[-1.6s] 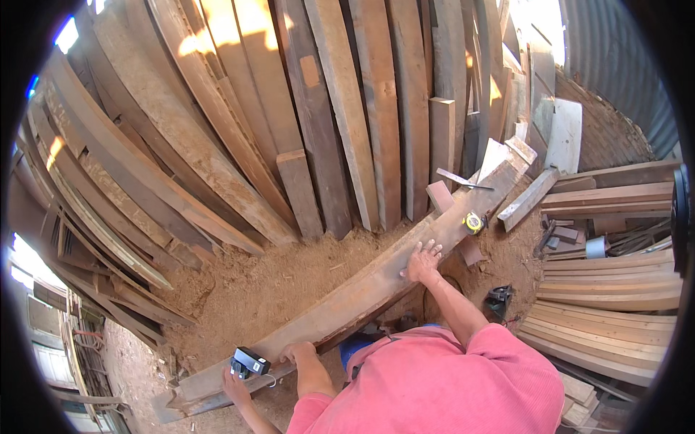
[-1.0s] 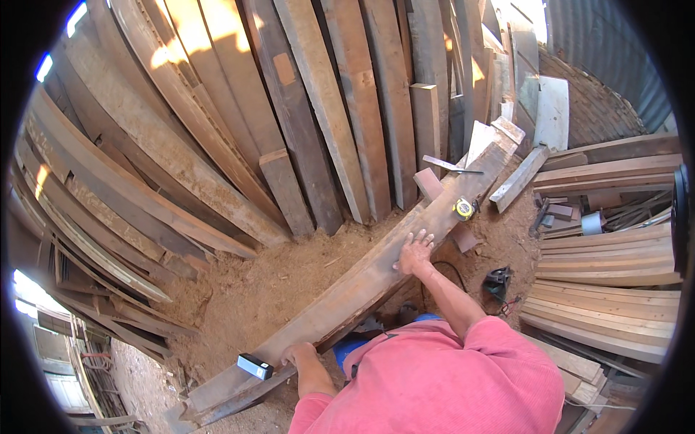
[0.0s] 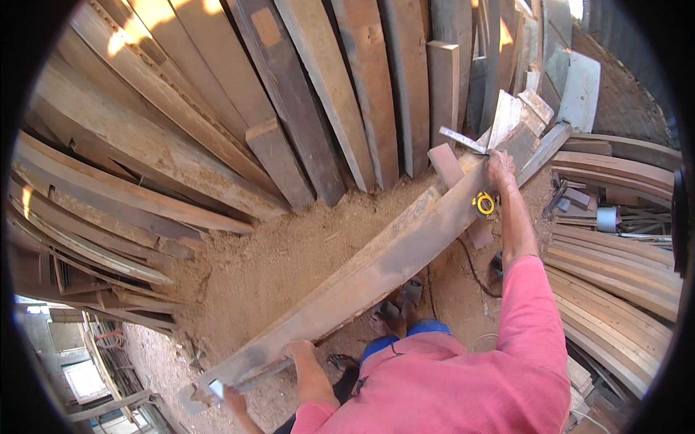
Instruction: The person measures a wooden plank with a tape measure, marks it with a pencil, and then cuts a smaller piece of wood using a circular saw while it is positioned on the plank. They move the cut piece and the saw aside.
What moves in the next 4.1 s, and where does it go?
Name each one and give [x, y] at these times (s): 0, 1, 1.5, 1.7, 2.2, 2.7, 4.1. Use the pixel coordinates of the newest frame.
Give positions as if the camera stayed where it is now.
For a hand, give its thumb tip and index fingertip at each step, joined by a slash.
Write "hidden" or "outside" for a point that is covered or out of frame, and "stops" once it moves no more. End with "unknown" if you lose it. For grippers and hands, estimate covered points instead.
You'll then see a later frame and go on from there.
yellow tape measure: [484, 203] [478, 200] [458, 294] [434, 338] [398, 374] [374, 398] outside
long weathered wooden plank: [375, 277] [415, 276] [419, 375] [417, 333] [437, 342] [426, 344] outside
left hand: [245, 390]/[246, 387] [320, 348]/[307, 342] [337, 311]/[328, 301] [379, 275]/[369, 241] [380, 276]/[380, 234] [389, 285]/[397, 258] outside
right hand: [491, 161]/[489, 153] [467, 207]/[490, 192] [448, 294]/[452, 296] [426, 333]/[428, 335] [389, 371]/[391, 373] [366, 391]/[368, 392] outside

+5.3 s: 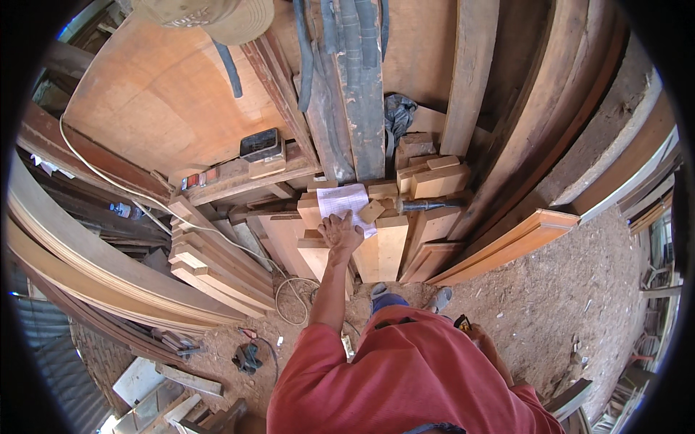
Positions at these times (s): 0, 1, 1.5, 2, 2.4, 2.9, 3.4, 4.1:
yellow tape measure: [463, 323] [463, 326] [462, 325] [462, 325] [460, 324] [471, 308] [446, 286] [356, 409]
left hand: [357, 229]/[348, 212] [327, 214]/[323, 210] [340, 212]/[307, 203] [333, 219]/[338, 201] [332, 221]/[338, 205] [327, 226]/[312, 215] [378, 370]/[365, 372] [365, 417]/[364, 410]
right hand: [455, 332]/[464, 333] [456, 333]/[465, 334] [455, 333]/[465, 331] [454, 332]/[465, 330] [453, 331]/[464, 330] [462, 314]/[466, 316] [441, 290]/[443, 288] [351, 416]/[355, 412]

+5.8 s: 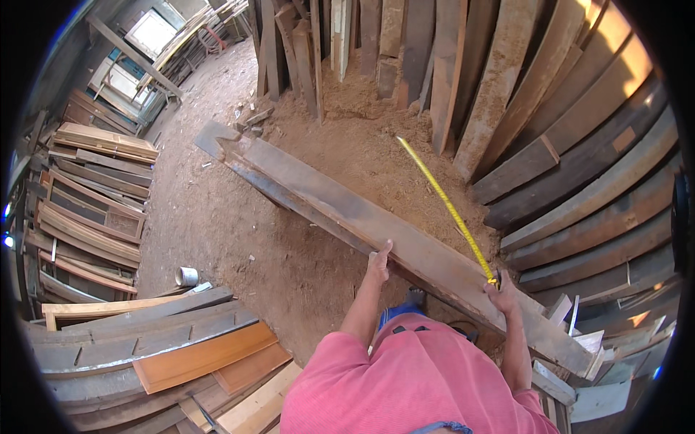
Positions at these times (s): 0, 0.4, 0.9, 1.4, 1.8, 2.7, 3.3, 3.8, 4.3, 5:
yellow tape measure: [494, 280] [496, 273] [493, 265] [491, 264] [472, 261] [355, 213] [482, 285] [555, 324] [558, 328] [558, 333]
long weathered wooden plank: [396, 239] [395, 238] [387, 235] [393, 239] [379, 240] [360, 228] [441, 285] [474, 299] stops
dark pencil: hidden hidden hidden hidden [479, 253] [355, 204] hidden hidden hidden [562, 334]
left hand: [389, 242]/[390, 246] [390, 237]/[383, 236] [386, 243]/[380, 248] [384, 242]/[380, 247] [383, 249]/[381, 250] [390, 248]/[378, 258] [382, 248]/[353, 239] [499, 293]/[501, 284] [500, 292]/[499, 290] [501, 291]/[499, 290]
right hand: [482, 289]/[490, 280] [488, 276]/[499, 266] [487, 273]/[495, 257] [486, 274]/[493, 262] [467, 263]/[470, 259] [347, 218]/[356, 206] [475, 295]/[489, 278] [548, 331]/[558, 320] [550, 332]/[563, 323] [564, 326]/[565, 317]

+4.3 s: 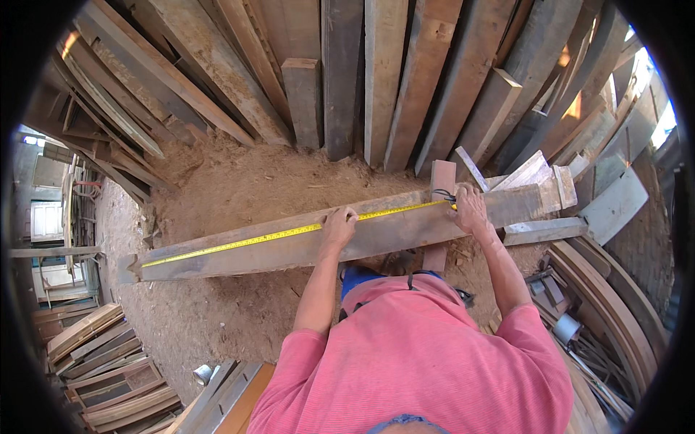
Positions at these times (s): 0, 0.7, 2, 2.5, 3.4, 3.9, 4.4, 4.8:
yellow tape measure: [457, 201] [465, 203] [464, 205] [457, 207] [452, 198] [448, 198] [410, 270] [407, 277]
dark pencil: hidden [446, 212] [426, 214] [427, 212] [437, 225] [439, 220] [405, 278] [402, 284]
left hand: [355, 218]/[353, 217] [355, 217]/[353, 217] [356, 218]/[352, 217] [356, 218]/[353, 217] [356, 217]/[352, 216] [355, 217]/[352, 217] [336, 239]/[326, 220] [329, 243]/[326, 225]
right hand: [452, 211]/[460, 191] [436, 204]/[438, 191] [413, 214]/[413, 214] [414, 214]/[414, 214] [435, 218]/[431, 194] [441, 215]/[435, 196] [408, 279]/[400, 266] [401, 286]/[393, 272]

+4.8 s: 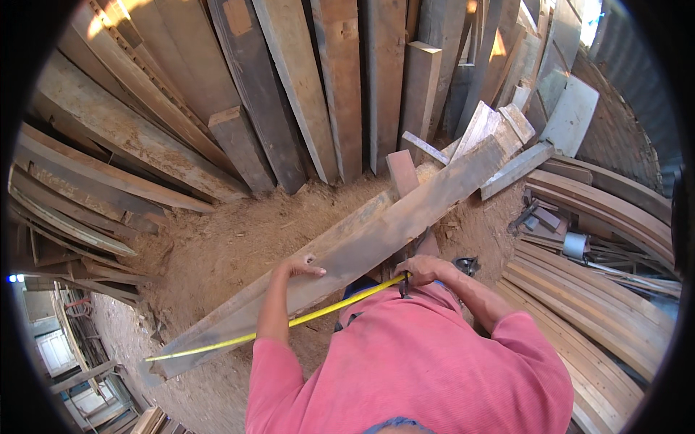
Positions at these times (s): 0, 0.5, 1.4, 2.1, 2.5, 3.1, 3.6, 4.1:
yellow tape measure: [408, 276] [419, 289] [406, 256] [387, 243] [388, 243] [407, 265] [365, 250] [391, 249]
long weathered wooden plank: [342, 258] [353, 262] [366, 240] [361, 229] [363, 228] [370, 239] [270, 306] [270, 306]
dark pencil: [406, 284] [415, 287] [412, 247] [393, 232] [392, 233] [381, 238] [371, 241] [391, 255]
left hand: [323, 275]/[312, 258] [330, 283]/[314, 260] [366, 250]/[350, 222] [345, 253]/[345, 204] [344, 251]/[345, 204] [364, 271]/[360, 223] [364, 248]/[367, 246] [291, 283]/[286, 283]
right hand: [406, 286]/[394, 277] [419, 296]/[413, 289] [403, 240]/[403, 244] [382, 224]/[388, 235] [382, 226]/[387, 235] [408, 251]/[407, 248] [367, 261]/[370, 236] [397, 260]/[379, 247]

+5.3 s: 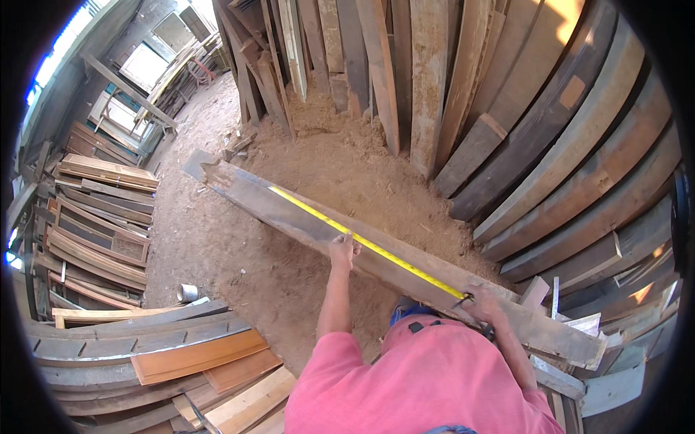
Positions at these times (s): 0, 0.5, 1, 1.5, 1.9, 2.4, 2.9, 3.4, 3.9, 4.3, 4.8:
yellow tape measure: [468, 299] [454, 294] [432, 280] [515, 311] [558, 336] [561, 331] [560, 330] [559, 329] [559, 329] [503, 356] [473, 380]
long weathered wooden plank: [380, 258] [380, 258] [380, 258] [451, 296] [484, 306] [487, 307] [486, 307] [485, 307] [485, 306] [497, 308] [496, 313]
dark pencil: [460, 302] [450, 298] [425, 281] [511, 313] [550, 340] [553, 335] [554, 335] [553, 334] [552, 334] [495, 359] [467, 377]
left hand: [349, 230]/[352, 238] [321, 223]/[326, 229] [323, 227]/[324, 231] [362, 255]/[341, 244] [404, 284]/[388, 263] [413, 290]/[399, 267] unknown
right hand: [466, 306]/[464, 294] [448, 302]/[445, 288] [428, 285]/[429, 274] [513, 321]/[515, 305] [553, 346]/[558, 328] [556, 340]/[562, 323] [558, 339]/[562, 323] [556, 338]/[561, 322] [556, 337]/[561, 321] [503, 361]/[498, 350] [468, 383]/[470, 374]

